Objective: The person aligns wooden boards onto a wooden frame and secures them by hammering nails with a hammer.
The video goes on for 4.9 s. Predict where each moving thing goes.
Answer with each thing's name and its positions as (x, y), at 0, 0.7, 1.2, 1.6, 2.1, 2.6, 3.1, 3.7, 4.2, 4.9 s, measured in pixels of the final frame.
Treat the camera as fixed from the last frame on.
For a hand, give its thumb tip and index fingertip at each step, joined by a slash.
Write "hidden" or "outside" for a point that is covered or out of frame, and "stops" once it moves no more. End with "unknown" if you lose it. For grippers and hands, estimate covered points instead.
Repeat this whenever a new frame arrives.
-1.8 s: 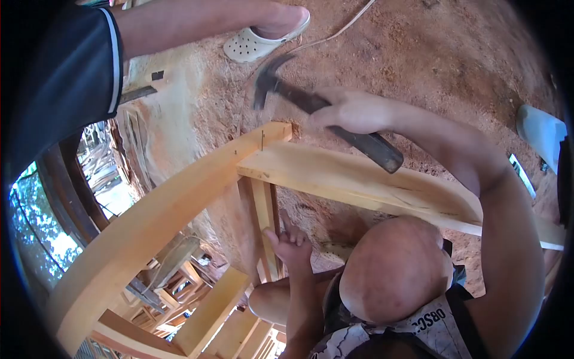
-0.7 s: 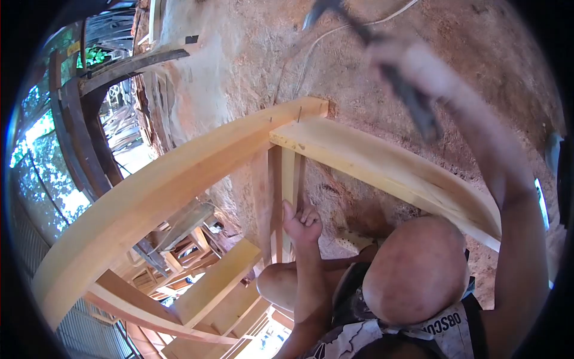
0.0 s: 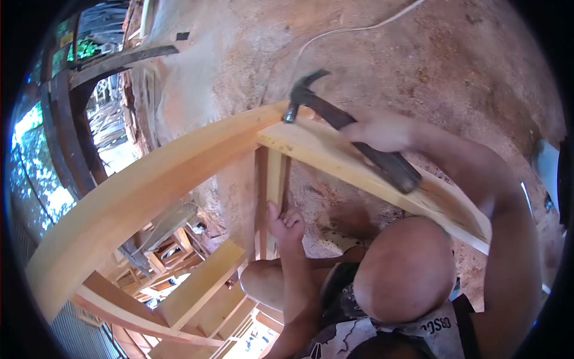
claw hammer with dark handle: (345, 124) (383, 35) (349, 124) (452, 160) (467, 142) (227, 345) (260, 338) (267, 329) (265, 321) (280, 308)
left hand: (268, 202)/(281, 191) (266, 203)/(280, 190) (271, 192)/(285, 181) (277, 153)/(285, 154) (317, 221)/(312, 210) (248, 313)/(240, 303) (258, 338)/(256, 341) (275, 332)/(272, 335) (279, 324)/(280, 326) (271, 316)/(273, 313)
right hand: (354, 100)/(363, 102) (362, 56)/(363, 69) (349, 136)/(356, 144) (443, 165)/(445, 144) (454, 157)/(461, 145) (228, 336)/(229, 331) (262, 336)/(264, 335) (273, 331)/(275, 329) (270, 321)/(271, 321) (274, 308)/(277, 306)

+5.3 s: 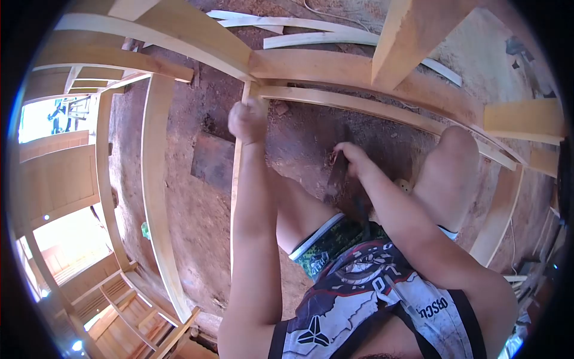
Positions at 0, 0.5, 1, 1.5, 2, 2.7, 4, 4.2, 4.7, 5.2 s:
claw hammer with dark handle: (339, 169) (353, 152) (357, 155) (354, 158) (354, 160) (354, 153) (365, 184) (379, 190) (423, 207) (402, 160)
narrow wooden slat: (395, 112) (387, 109) (387, 108) (384, 104) (389, 104) (383, 105) (388, 110) (386, 107) (386, 99) (393, 111)
left hand: (253, 99)/(251, 110) (296, 83)/(299, 93) (298, 84)/(293, 94) (300, 85)/(295, 95) (301, 84)/(295, 89) (298, 83)/(296, 95) (294, 81)/(294, 88) (294, 82)/(291, 87) (295, 83)/(296, 90) (293, 84)/(295, 92)
right hand: (334, 146)/(333, 148) (343, 142)/(346, 144) (347, 145)/(348, 148) (344, 143)/(346, 148) (344, 147)/(346, 152) (344, 140)/(346, 145) (352, 161)/(354, 169) (377, 198)/(369, 187) (414, 246)/(415, 195) (409, 192)/(391, 160)

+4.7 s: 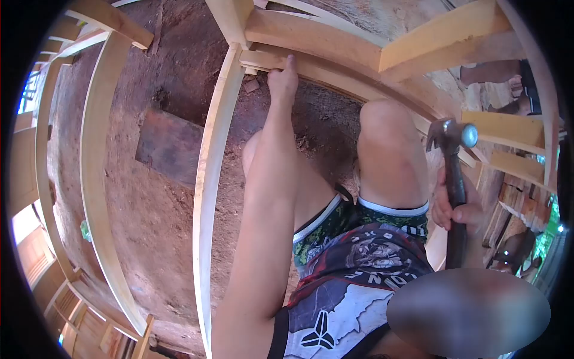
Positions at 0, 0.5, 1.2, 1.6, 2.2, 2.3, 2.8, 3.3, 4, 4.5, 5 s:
claw hammer with dark handle: (456, 184) (412, 145) (419, 126) (392, 124) (312, 124) (310, 120) (337, 118) (355, 118) (331, 93) (329, 97) (351, 118)
narrow wooden slat: (368, 90) (379, 102) (362, 91) (381, 104) (351, 88) stops
thin steel nail: hidden hidden hidden hidden hidden hidden (291, 102) (327, 109) (207, 69) (223, 42) hidden
left hand: (292, 56)/(284, 65) (291, 56)/(285, 65) (292, 54)/(286, 62) (292, 58)/(289, 67) (261, 79)/(263, 78) (257, 80)/(259, 79) (238, 82)/(242, 91) (327, 115)/(318, 113) (199, 55)/(198, 57) (220, 47)/(221, 44) (228, 46)/(228, 49)
right hand: (458, 215)/(440, 175) (423, 174)/(397, 145) (424, 144)/(402, 123) (409, 123)/(381, 115) (281, 91)/(284, 94) (279, 89)/(282, 93) (315, 101)/(320, 106) (334, 107)/(338, 114) (323, 94)/(303, 79) (326, 124)/(332, 110) (347, 142)/(349, 134)

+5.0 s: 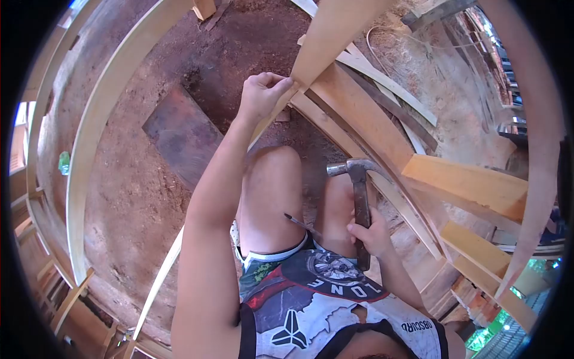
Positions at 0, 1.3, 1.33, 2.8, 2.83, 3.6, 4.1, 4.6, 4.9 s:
claw hammer with dark handle: (361, 206) (366, 204) (366, 202) (386, 113) (386, 113) (375, 141) (386, 122) (388, 117) (388, 118)
thin steel nail: hidden hidden hidden hidden hidden (281, 81) (286, 82) (291, 82) (296, 84)
right hand: (349, 226)/(353, 218) (353, 218)/(357, 208) (353, 217)/(357, 207) (372, 120)/(378, 112) (373, 120)/(379, 112) (377, 127)/(378, 127) (374, 122)/(380, 113) stops

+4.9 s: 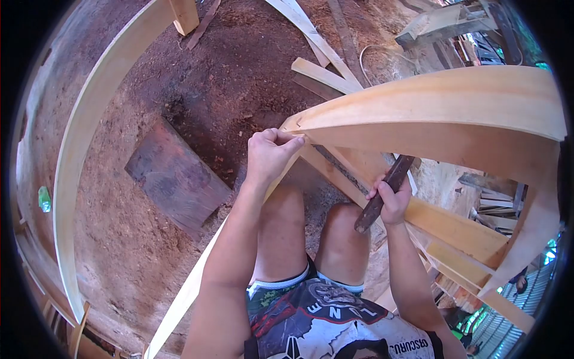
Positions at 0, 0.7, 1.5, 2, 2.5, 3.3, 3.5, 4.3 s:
claw hammer with dark handle: (395, 177) (395, 206) (234, 140) (250, 108) (261, 110) (263, 107) (247, 88) (288, 121)
thin steel nail: (305, 137) (294, 134) (282, 131) (277, 131) (281, 130) (281, 130) (279, 131) (275, 133)
left hand: (299, 138)/(291, 142) (281, 126)/(280, 135) (286, 131)/(286, 134) (283, 132)/(285, 133) (284, 132)/(285, 132) (288, 134)/(285, 132) (288, 134)/(285, 131) (254, 129)/(262, 132)
right hand: (382, 182)/(387, 172) (377, 210)/(385, 196) (269, 159)/(240, 115) (262, 108)/(247, 95) (267, 108)/(253, 95) (270, 109)/(254, 95) (262, 102)/(242, 84) (278, 114)/(257, 94)

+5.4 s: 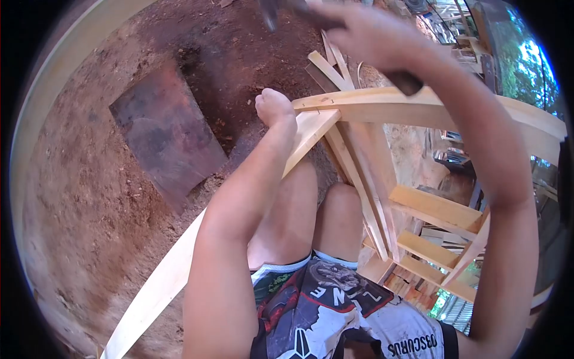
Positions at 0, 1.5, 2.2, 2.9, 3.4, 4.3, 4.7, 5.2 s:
claw hammer with dark handle: (332, 22) (335, 58) (415, 233) (414, 239) (409, 189) (326, 62) (330, 64) (322, 47)
thin steel nail: hidden hidden hidden (392, 231) (321, 126) (306, 102) stops
left hand: (264, 92)/(272, 95) (265, 87)/(268, 92) (366, 161)/(366, 159) (388, 226)/(389, 229) (324, 135)/(323, 133) (307, 106)/(310, 107) stops
right hand: (339, 50)/(321, 31) (340, 74)/(326, 60) (395, 248)/(395, 223) (405, 238)/(407, 237) (395, 210)/(401, 177) (343, 71)/(326, 51) (337, 70)/(319, 56) (336, 61)/(316, 47)

